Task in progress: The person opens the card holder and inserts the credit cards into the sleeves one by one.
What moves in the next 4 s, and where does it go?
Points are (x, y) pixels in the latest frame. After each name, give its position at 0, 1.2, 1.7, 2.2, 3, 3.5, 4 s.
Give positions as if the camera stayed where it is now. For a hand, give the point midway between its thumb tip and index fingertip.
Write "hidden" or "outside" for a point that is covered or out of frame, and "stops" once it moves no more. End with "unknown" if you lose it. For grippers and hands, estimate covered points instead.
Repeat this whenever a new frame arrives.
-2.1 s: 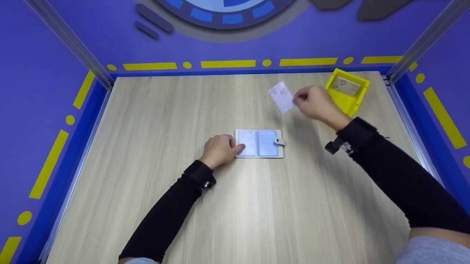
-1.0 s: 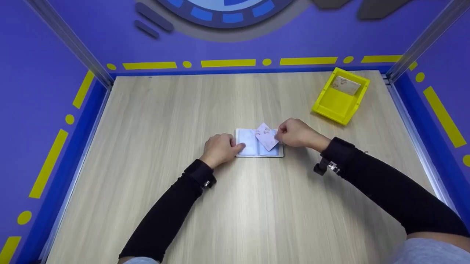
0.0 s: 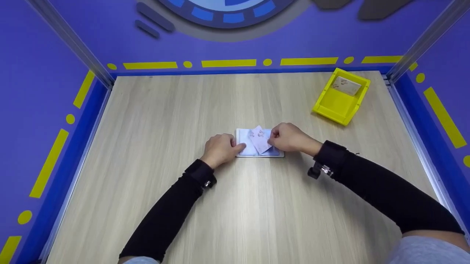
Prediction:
pale pink patterned card: (259, 139) (251, 141) (251, 141) stops
right hand: (275, 146) (266, 151) (265, 150) (263, 152) (259, 153) (270, 132) (277, 136)

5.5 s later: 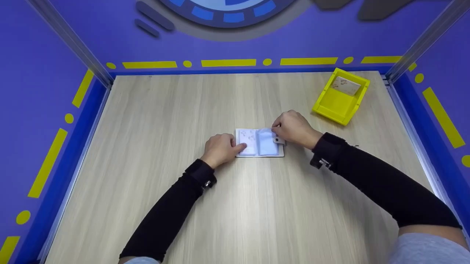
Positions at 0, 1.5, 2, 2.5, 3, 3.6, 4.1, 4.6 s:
right hand: (275, 132) (256, 131) (250, 136) (251, 133) (290, 95) (360, 85) (364, 85) (366, 83)

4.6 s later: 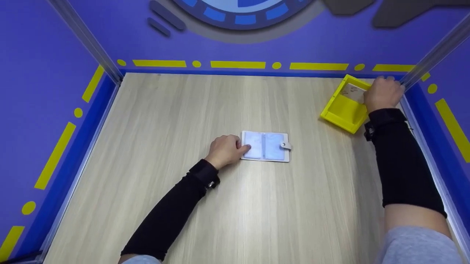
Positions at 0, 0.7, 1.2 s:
pale pink patterned card: (355, 92) (358, 89) (360, 79)

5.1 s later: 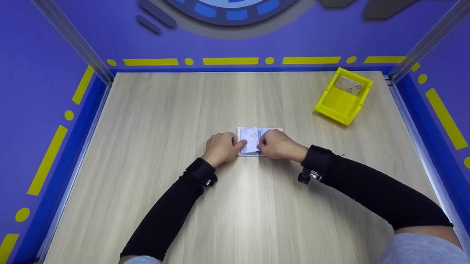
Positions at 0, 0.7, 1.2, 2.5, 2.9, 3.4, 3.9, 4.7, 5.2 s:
white card holder with clear sleeves: (259, 142) (258, 141) (260, 141) (261, 142) (261, 141) (270, 140) (265, 140) (259, 144) (260, 141)
right hand: (265, 151) (263, 154) (269, 139) (291, 142) (296, 138) (302, 132) (281, 127) (250, 137) (256, 141)

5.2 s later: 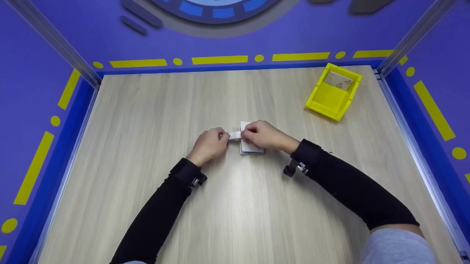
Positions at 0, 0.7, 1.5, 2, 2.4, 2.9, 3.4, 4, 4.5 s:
white card holder with clear sleeves: (252, 139) (251, 138) (250, 138) (252, 134) (261, 123) (257, 121) (245, 129) (250, 134) (251, 134)
left hand: (230, 140) (226, 144) (227, 145) (229, 144) (229, 139) (230, 139) (231, 139) (233, 140) (244, 141)
right hand: (248, 140) (265, 136) (258, 134) (260, 130) (267, 120) (260, 125) (247, 139) (262, 128) (267, 138)

